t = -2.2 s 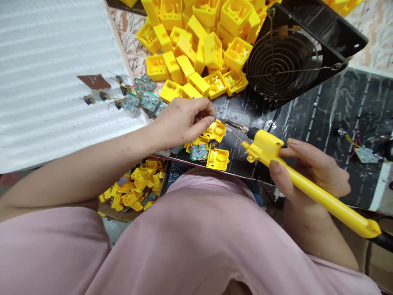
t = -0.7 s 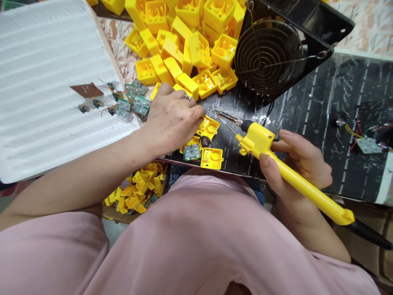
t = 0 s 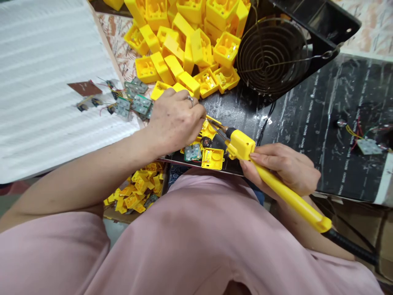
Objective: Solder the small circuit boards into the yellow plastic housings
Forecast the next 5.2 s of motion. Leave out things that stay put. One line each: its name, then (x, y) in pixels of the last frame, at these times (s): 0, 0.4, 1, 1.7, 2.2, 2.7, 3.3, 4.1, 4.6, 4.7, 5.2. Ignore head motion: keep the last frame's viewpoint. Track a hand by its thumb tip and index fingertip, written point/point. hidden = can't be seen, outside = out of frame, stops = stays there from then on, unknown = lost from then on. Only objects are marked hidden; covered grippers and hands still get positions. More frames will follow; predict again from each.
yellow soldering gun: (263, 170) (264, 174) (276, 175) (267, 175) (290, 173) (282, 177) (274, 182) (308, 172) (264, 148) (258, 146) (251, 145)
yellow plastic housing: (209, 129) (209, 129) (209, 129) (209, 129) (209, 129) (207, 143) hidden hidden hidden hidden hidden
yellow plastic housing: (212, 159) (212, 159) (212, 159) (212, 159) (212, 159) (212, 174) hidden hidden hidden hidden hidden
yellow plastic housing: hidden hidden hidden hidden hidden hidden hidden (193, 90) (201, 120) stops
yellow plastic housing: hidden hidden hidden hidden hidden hidden hidden (224, 103) (229, 111) stops
left hand: (202, 115)/(196, 121) (201, 115)/(198, 121) (202, 115)/(196, 122) (200, 116)/(197, 121) (203, 153)/(214, 125) (199, 165)/(210, 156) (132, 183)/(135, 171) (208, 119)/(216, 105) (201, 150)/(221, 133) (195, 149)/(223, 134) (200, 157)/(207, 133)
right hand: (234, 162)/(250, 164) (236, 165)/(251, 166) (244, 164)/(257, 166) (245, 163)/(255, 154) (260, 163)/(294, 147) unknown

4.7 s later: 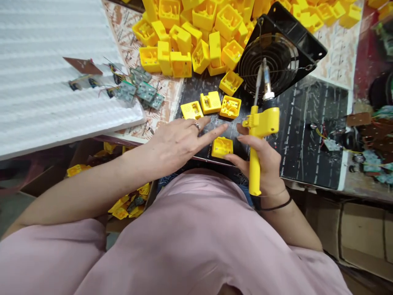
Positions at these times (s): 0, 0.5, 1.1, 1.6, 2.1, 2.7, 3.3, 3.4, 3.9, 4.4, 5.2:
yellow soldering gun: (258, 135) (250, 137) (247, 136) (265, 108) (249, 113) (254, 116) (234, 118) (235, 118) (269, 138) (263, 131) (259, 136)
yellow plastic housing: hidden (204, 143) (201, 151) (201, 146) stops
yellow plastic housing: (192, 111) (192, 111) (192, 111) (196, 109) (189, 115) (193, 114) (191, 120) (196, 122) (202, 122) stops
yellow plastic housing: (230, 107) (230, 107) (230, 107) (230, 107) (237, 128) (238, 128) stops
yellow plastic housing: hidden hidden hidden hidden hidden hidden hidden hidden hidden (166, 142) (202, 142)
left hand: (197, 140)/(226, 127) (201, 150)/(210, 126) (196, 158)/(213, 135) (208, 116)/(203, 95) (215, 97)/(207, 105) (201, 104)/(202, 92) (196, 132)/(198, 117) (198, 133)/(201, 118) (179, 62)/(174, 53) (158, 135)/(179, 140) (204, 152)/(207, 125)
right hand: (223, 156)/(232, 140) (222, 157)/(230, 141) (225, 157)/(229, 142) (231, 134)/(235, 115) (232, 132)/(231, 116) (236, 137)/(233, 123) (221, 135)/(212, 116) (221, 133)/(212, 115) (242, 141)/(241, 131) (236, 146)/(240, 133) (231, 163)/(239, 138)

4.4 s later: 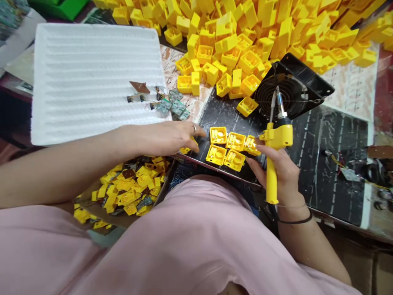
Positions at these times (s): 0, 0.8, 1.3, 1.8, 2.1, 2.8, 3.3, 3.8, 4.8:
yellow soldering gun: (274, 149) (270, 154) (271, 145) (260, 134) (250, 125) (247, 138) (252, 127) (238, 129) (242, 132)
yellow plastic housing: (186, 148) (217, 153) stops
small green circuit board: hidden hidden hidden hidden (221, 131) (212, 142) (203, 157) stops
left hand: (181, 141)/(196, 148) (217, 162)/(223, 138) (175, 101)/(174, 97) (200, 101)/(210, 98) (222, 142)/(227, 114) (228, 124)/(224, 131) (218, 148)/(214, 146) (207, 143)/(205, 145) (212, 148)/(210, 149)
right hand: (248, 160)/(252, 148) (241, 176)/(250, 153) (247, 164)/(252, 148) unknown

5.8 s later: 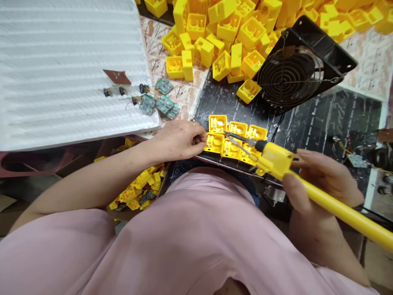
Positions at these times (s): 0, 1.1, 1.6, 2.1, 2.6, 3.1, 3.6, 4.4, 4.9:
yellow soldering gun: (298, 180) (279, 184) (292, 182) (283, 191) (282, 193) (311, 168) (290, 150) (257, 120) (266, 120)
small green circuit board: hidden hidden (197, 147) hidden hidden hidden (189, 149) stops
small green circuit board: hidden hidden hidden hidden hidden hidden (142, 84) (218, 125) (224, 133)
left hand: (198, 141)/(200, 143) (202, 134)/(200, 134) (205, 132)/(206, 132) (199, 143)/(199, 146) (199, 143)/(198, 146) (203, 145)/(202, 148) (159, 69)/(156, 69) (221, 121)/(230, 110) (233, 121)/(234, 109)
right hand: (284, 171)/(306, 150) (252, 174)/(260, 178) (263, 170)/(283, 151) (252, 185)/(258, 184) (252, 183)/(259, 186) (262, 175)/(265, 152) unknown

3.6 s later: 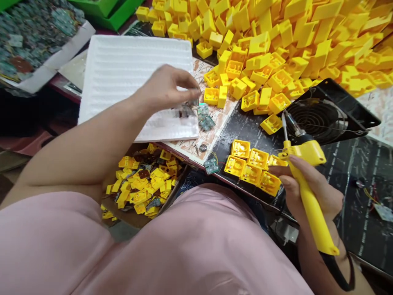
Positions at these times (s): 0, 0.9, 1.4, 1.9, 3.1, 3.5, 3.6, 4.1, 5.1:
yellow soldering gun: (316, 188) (285, 154) (294, 157) (362, 201) (302, 191) (313, 192) (308, 189) (317, 192) (314, 194)
small green circuit board: (186, 107) (245, 150) (252, 159) hidden hidden hidden hidden hidden hidden
left hand: (203, 98)/(200, 97) (247, 147)/(255, 138) (263, 151)/(261, 140) (230, 141)/(231, 143) (230, 141)/(226, 145) (230, 139)/(224, 141) (230, 140)/(223, 141) (236, 140)/(231, 142) (234, 146)/(225, 150)

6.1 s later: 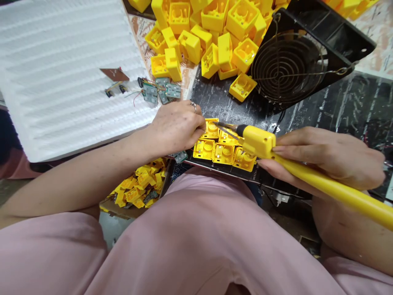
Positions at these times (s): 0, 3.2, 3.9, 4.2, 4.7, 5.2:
yellow soldering gun: (295, 168) (269, 143) (307, 174) (322, 186) (295, 185) (292, 183)
small green circuit board: hidden (216, 145) (183, 156) (176, 158) stops
left hand: (200, 127)/(196, 132) (220, 123)/(222, 125) (208, 125)/(208, 126) stops
right hand: (264, 162)/(267, 156) (226, 148)/(236, 145) unknown

